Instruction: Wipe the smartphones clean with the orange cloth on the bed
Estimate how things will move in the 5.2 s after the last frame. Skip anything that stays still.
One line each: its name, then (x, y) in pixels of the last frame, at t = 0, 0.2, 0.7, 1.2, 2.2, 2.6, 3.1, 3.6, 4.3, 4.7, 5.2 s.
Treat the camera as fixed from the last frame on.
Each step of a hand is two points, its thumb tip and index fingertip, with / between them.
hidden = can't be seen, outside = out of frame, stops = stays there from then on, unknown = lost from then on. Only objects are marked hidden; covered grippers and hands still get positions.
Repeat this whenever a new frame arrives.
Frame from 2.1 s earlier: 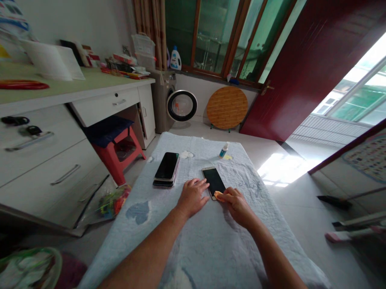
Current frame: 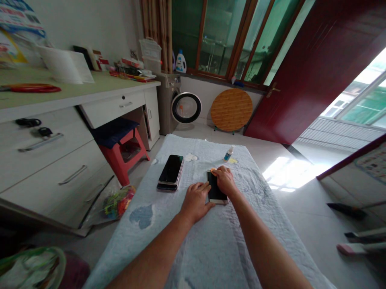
orange cloth: (213, 171) (210, 174) (211, 193) (211, 170) (208, 171) (220, 171) (222, 193) (221, 180) (210, 182) (215, 190) (212, 182)
right hand: (216, 174)/(211, 172) (214, 179)/(208, 177) (218, 198)/(209, 196) (214, 172)/(209, 171) (210, 174)/(205, 173) (223, 174)/(217, 172) (227, 198)/(219, 196) (224, 184)/(218, 182) (214, 187)/(207, 187) (221, 196)/(212, 193) (216, 187)/(210, 186)

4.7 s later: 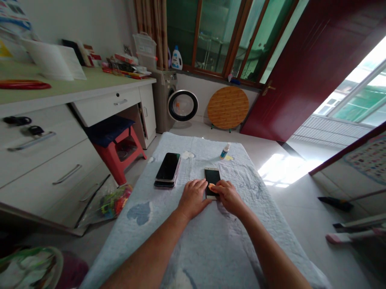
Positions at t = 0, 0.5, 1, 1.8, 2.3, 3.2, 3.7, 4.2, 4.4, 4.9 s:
orange cloth: (211, 186) (209, 179) (217, 195) (215, 169) (208, 167) (219, 169) (224, 190) (228, 201) (222, 193) (219, 172)
right hand: (217, 192)/(209, 190) (212, 184)/(207, 183) (223, 200)/(213, 199) (217, 170)/(213, 169) (211, 167)/(208, 167) (222, 171)/(218, 170) (228, 191)/(221, 191) (230, 201)/(224, 198) (226, 197)/(219, 193) (223, 174)/(219, 172)

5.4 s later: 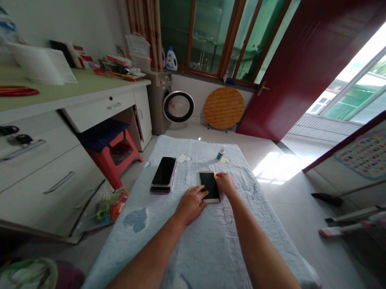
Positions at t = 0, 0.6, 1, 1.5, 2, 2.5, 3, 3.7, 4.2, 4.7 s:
orange cloth: (216, 176) (221, 202) (217, 177) (208, 168) (198, 173) (198, 184) (201, 188) (206, 194) (208, 174) (205, 173)
left hand: (206, 203)/(209, 193) (205, 204)/(208, 193) (205, 203)/(209, 193) (205, 203)/(208, 193) (207, 204)/(209, 193) (207, 203)/(209, 197) (209, 201)/(206, 191) (206, 201)/(205, 180) (208, 203)/(208, 193) (208, 200)/(209, 193)
right hand: (218, 178)/(213, 178) (223, 203)/(218, 203) (218, 178)/(215, 179) (210, 170)/(207, 171) (200, 173)/(197, 175) (199, 188)/(197, 188) (200, 183)/(198, 185) (208, 200)/(202, 198) (209, 177)/(206, 176) (208, 177)/(204, 175)

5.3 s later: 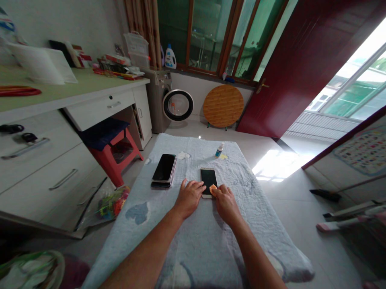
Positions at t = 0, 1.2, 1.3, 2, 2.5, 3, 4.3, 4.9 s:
orange cloth: (213, 189) (220, 194) (222, 198) (208, 199) (211, 197) (222, 193) (207, 188) (214, 177)
right hand: (217, 194)/(210, 192) (224, 197)/(218, 197) (225, 200)/(219, 198) (209, 200)/(207, 202) (214, 199)/(211, 202) (223, 193)/(219, 192) (207, 191)/(204, 195) (217, 178)/(213, 180)

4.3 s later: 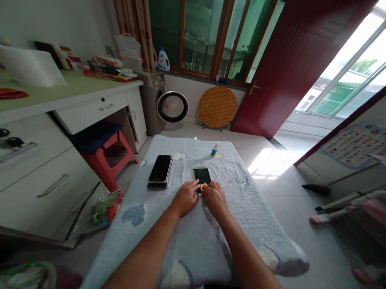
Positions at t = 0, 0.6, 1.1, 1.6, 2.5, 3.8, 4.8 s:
orange cloth: (203, 187) (210, 176) (214, 177) (214, 175) (204, 177) (199, 192) (202, 196)
white-gold smartphone: (203, 179) (203, 180) (204, 179) (205, 180) (197, 174) (203, 180) (204, 180)
left hand: (195, 195)/(203, 185) (202, 197)/(201, 183) (203, 196)/(201, 185) (204, 198)/(203, 185) (198, 188)/(196, 173) (204, 197)/(200, 183) (203, 198)/(201, 183)
right hand: (203, 189)/(201, 193) (213, 177)/(209, 179) (215, 174)/(210, 175) (217, 175)/(213, 175) (205, 176)/(202, 176) (205, 193)/(199, 197) (206, 197)/(201, 200)

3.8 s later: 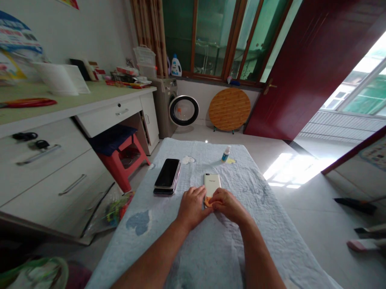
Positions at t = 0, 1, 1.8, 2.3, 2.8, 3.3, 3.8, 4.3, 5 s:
orange cloth: (207, 201) (211, 207) (204, 203) (219, 201) (214, 182) (207, 200) (218, 181) (204, 189) (221, 202)
left hand: (214, 209)/(209, 191) (212, 209)/(210, 192) (211, 207)/(208, 191) (211, 210)/(208, 190) (212, 210)/(208, 190) (212, 208)/(207, 191) (212, 209)/(207, 190) (211, 207)/(202, 179) (211, 210)/(209, 191)
right hand: (215, 204)/(208, 208) (216, 208)/(210, 212) (209, 205)/(202, 205) (224, 203)/(218, 202) (214, 186)/(210, 185) (213, 203)/(205, 203) (218, 185)/(215, 184) (205, 195)/(200, 194) (226, 204)/(218, 206)

